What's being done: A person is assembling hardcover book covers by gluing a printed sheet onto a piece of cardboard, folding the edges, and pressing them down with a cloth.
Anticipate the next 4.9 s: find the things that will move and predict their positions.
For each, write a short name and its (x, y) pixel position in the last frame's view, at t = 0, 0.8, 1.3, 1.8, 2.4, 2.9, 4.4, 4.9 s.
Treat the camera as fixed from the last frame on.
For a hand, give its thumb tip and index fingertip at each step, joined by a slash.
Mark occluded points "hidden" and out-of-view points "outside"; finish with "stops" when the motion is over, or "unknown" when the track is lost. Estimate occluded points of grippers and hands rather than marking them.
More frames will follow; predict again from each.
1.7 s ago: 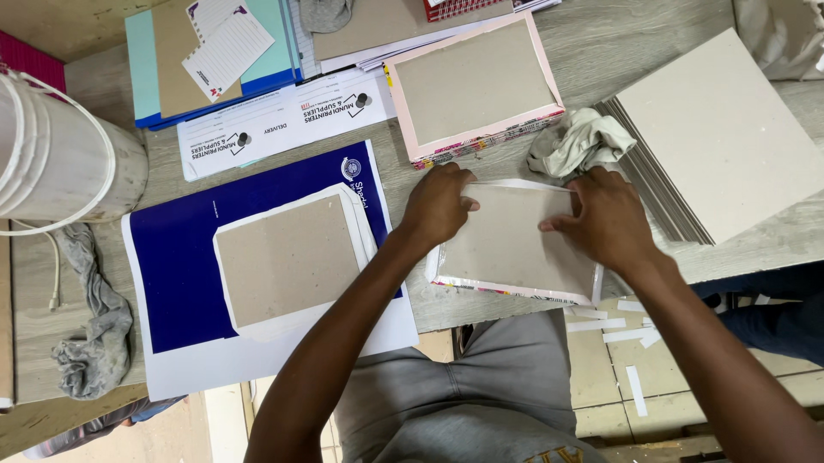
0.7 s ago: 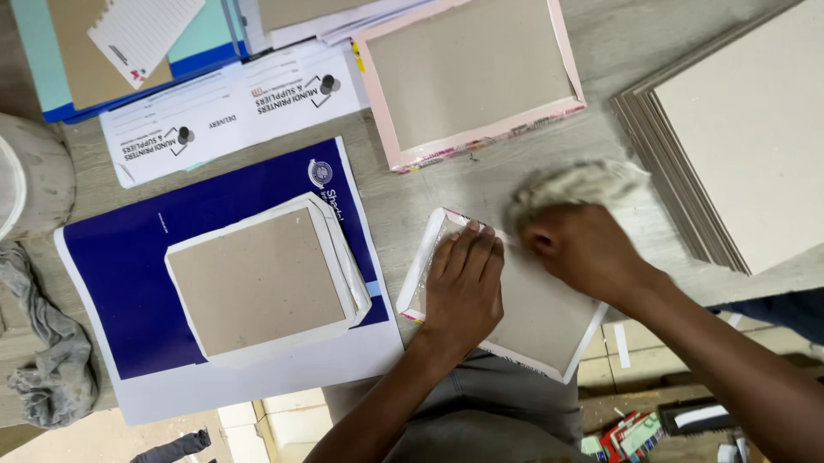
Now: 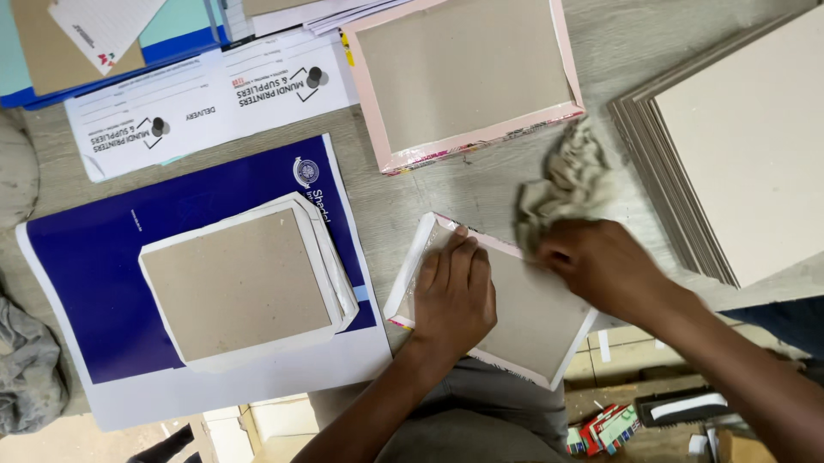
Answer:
pink floral book cover board: (494, 298) (489, 300) (490, 300) (493, 309) (492, 305) (515, 381) (566, 427) (547, 413)
crumpled pale green cloth: (564, 186) (563, 186) (618, 206) (598, 203) (621, 204) stops
left hand: (481, 265)/(479, 250) (484, 266)/(481, 243) (463, 269)/(470, 254) (456, 266)/(469, 262) (459, 264)/(464, 250) (445, 313)/(433, 263) (507, 363)/(512, 358) (449, 445)/(495, 325)
right hand: (537, 261)/(549, 265) (526, 246)/(525, 257) (612, 282)/(606, 295) (587, 279)/(577, 289) (488, 234)/(494, 213) (502, 294)/(477, 293) (520, 364)/(508, 362) (575, 366)/(566, 367)

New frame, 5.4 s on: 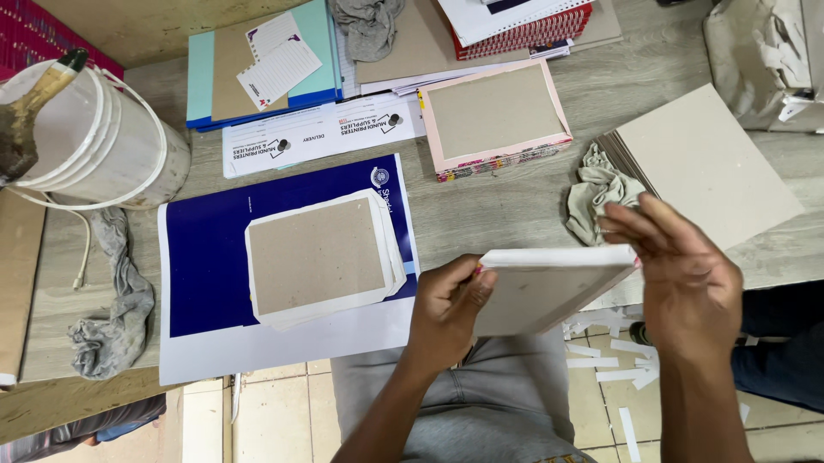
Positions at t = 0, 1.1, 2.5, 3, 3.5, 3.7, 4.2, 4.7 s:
pink floral book cover board: (547, 291) (514, 303) (501, 284) (501, 286) (499, 283) (499, 285) (497, 280) (495, 296)
crumpled pale green cloth: (601, 193) (601, 193) (601, 193) (608, 187) (545, 184) (487, 183) (609, 210) (603, 190)
left hand: (492, 272)/(465, 303) (482, 219)/(470, 252) (516, 249)/(506, 211) (511, 255)/(502, 220) (514, 255)/(493, 236) (520, 254)/(499, 242) (504, 248)/(491, 237) (501, 247)/(476, 218)
right hand: (697, 252)/(649, 199) (600, 228)/(584, 206) (514, 237)/(524, 213) (597, 224)/(600, 209) (530, 236)/(528, 240) (480, 213)/(485, 224) (598, 260)/(596, 258) (530, 232)/(540, 221)

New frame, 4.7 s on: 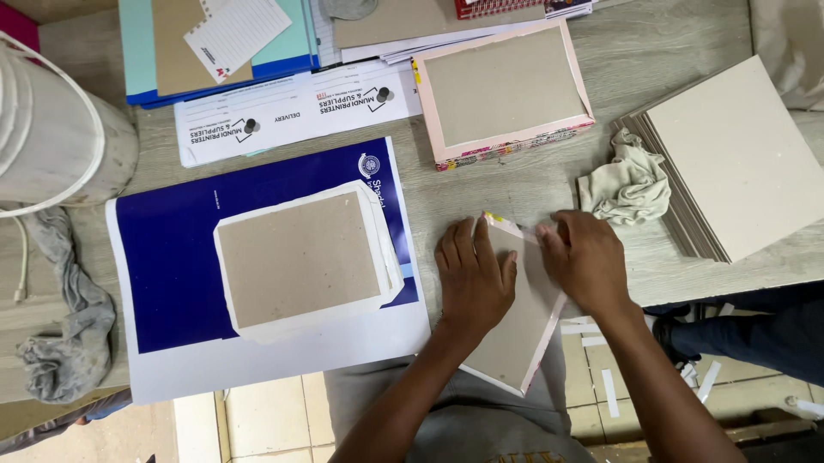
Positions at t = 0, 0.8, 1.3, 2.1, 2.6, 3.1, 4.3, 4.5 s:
pink floral book cover board: (505, 304) (562, 326) (486, 254) (557, 381) (524, 396) (535, 331) (609, 369) (615, 367)
left hand: (511, 251)/(483, 219) (538, 267)/(526, 290) (369, 278)/(329, 217) (562, 363)/(551, 347) (553, 318)/(551, 335) (472, 243)/(476, 266) (601, 330)/(591, 301) (574, 304)/(570, 301)
right hand: (542, 230)/(552, 216) (559, 278)/(526, 238) (604, 294)/(587, 304) (582, 347)/(566, 331) (563, 321)/(566, 322) (664, 326)/(636, 248) (583, 294)/(585, 316) (571, 301)/(572, 319)

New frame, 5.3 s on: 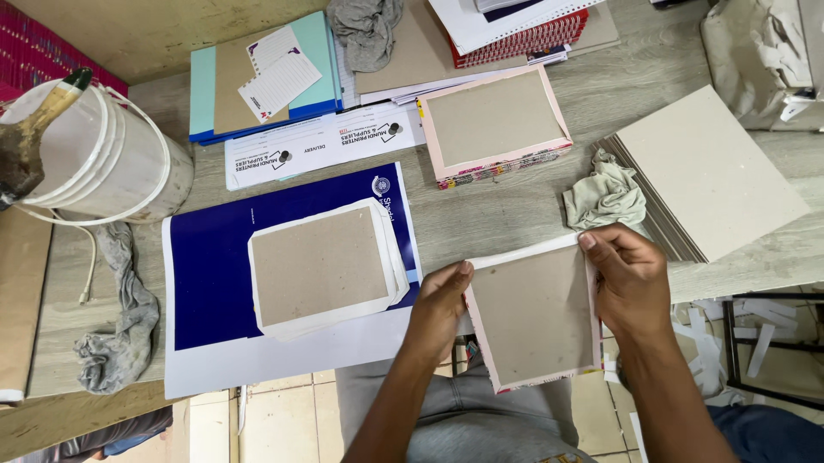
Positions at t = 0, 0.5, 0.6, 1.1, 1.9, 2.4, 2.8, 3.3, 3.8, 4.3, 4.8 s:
pink floral book cover board: (534, 314) (500, 274) (507, 258) (506, 275) (510, 291) (506, 287) (505, 288) (509, 286) (501, 290) (493, 286) (474, 122)
crumpled pale green cloth: (604, 195) (604, 195) (604, 195) (604, 195) (540, 183) (517, 175) (514, 175) (598, 203) (603, 213) stops
left hand: (467, 264)/(482, 267) (493, 233)/(485, 203) (499, 217)/(487, 186) (515, 237)/(522, 203) (503, 254)/(508, 242) (497, 251)/(504, 247) (498, 253)/(507, 243) (498, 247)/(505, 236) (461, 230)/(469, 212) (420, 220)/(437, 215) (422, 127)/(416, 137)
right hand: (584, 238)/(583, 242) (552, 216)/(546, 212) (555, 195)/(552, 191) (518, 235)/(536, 209) (528, 227)/(528, 231) (499, 215)/(497, 222) (480, 208)/(481, 214) (588, 246)/(582, 237) (544, 319)/(535, 361) (555, 327)/(561, 350) (537, 142)/(543, 121)

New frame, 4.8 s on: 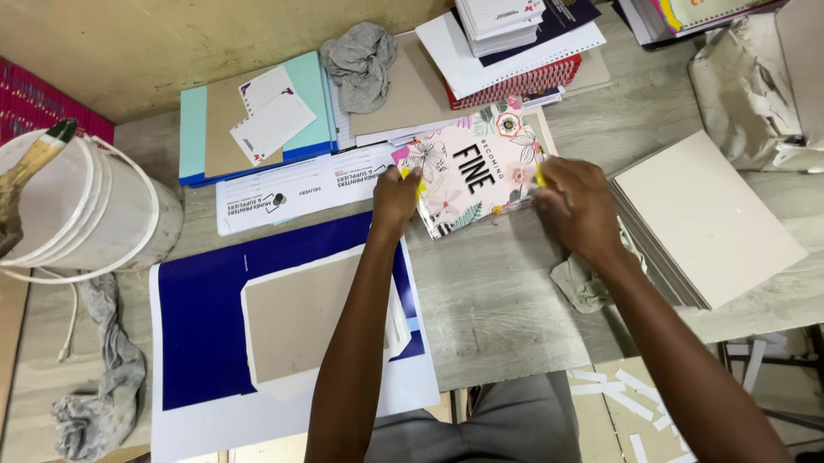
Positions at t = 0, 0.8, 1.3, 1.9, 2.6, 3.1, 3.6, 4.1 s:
pink floral book cover board: (470, 168) (470, 173) (471, 173) (481, 171) (496, 220) stops
stack of pink floral covers: (479, 172) (479, 172) (479, 172) (486, 176) (498, 200) (500, 206) stops
left hand: (418, 171)/(412, 179) (410, 178)/(415, 181) (408, 179)/(413, 181) (433, 159)/(423, 172) (456, 223)/(426, 168) (452, 233)/(419, 168) (453, 227)/(414, 183) (449, 232)/(419, 199)
right hand: (535, 191)/(540, 169) (545, 198)/(553, 192) (550, 197)/(556, 181) (534, 166)/(544, 158) (540, 231)/(573, 165) (549, 241)/(570, 172) (546, 228)/(577, 182) (546, 223)/(575, 182)

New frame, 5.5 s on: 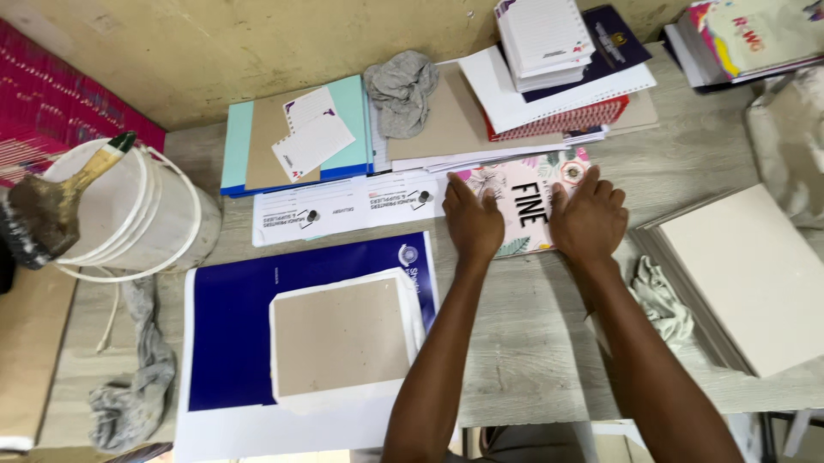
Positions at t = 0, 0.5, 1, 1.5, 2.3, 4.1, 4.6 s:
pink floral book cover board: (525, 203) (544, 202) stops
stack of pink floral covers: (525, 207) (544, 205) stops
wide glue brush: (62, 199) (62, 199) (83, 187) (64, 189) outside (34, 202) (63, 218)
left hand: (488, 194)/(449, 176) (276, 235)/(268, 216) (94, 188)/(96, 182) (71, 185)/(67, 177) outside (14, 199)/outside (58, 226)/(34, 216)
right hand: (555, 189)/(597, 171) (588, 197)/(622, 171) (620, 332)/(608, 327) (601, 326)/(600, 322) unknown

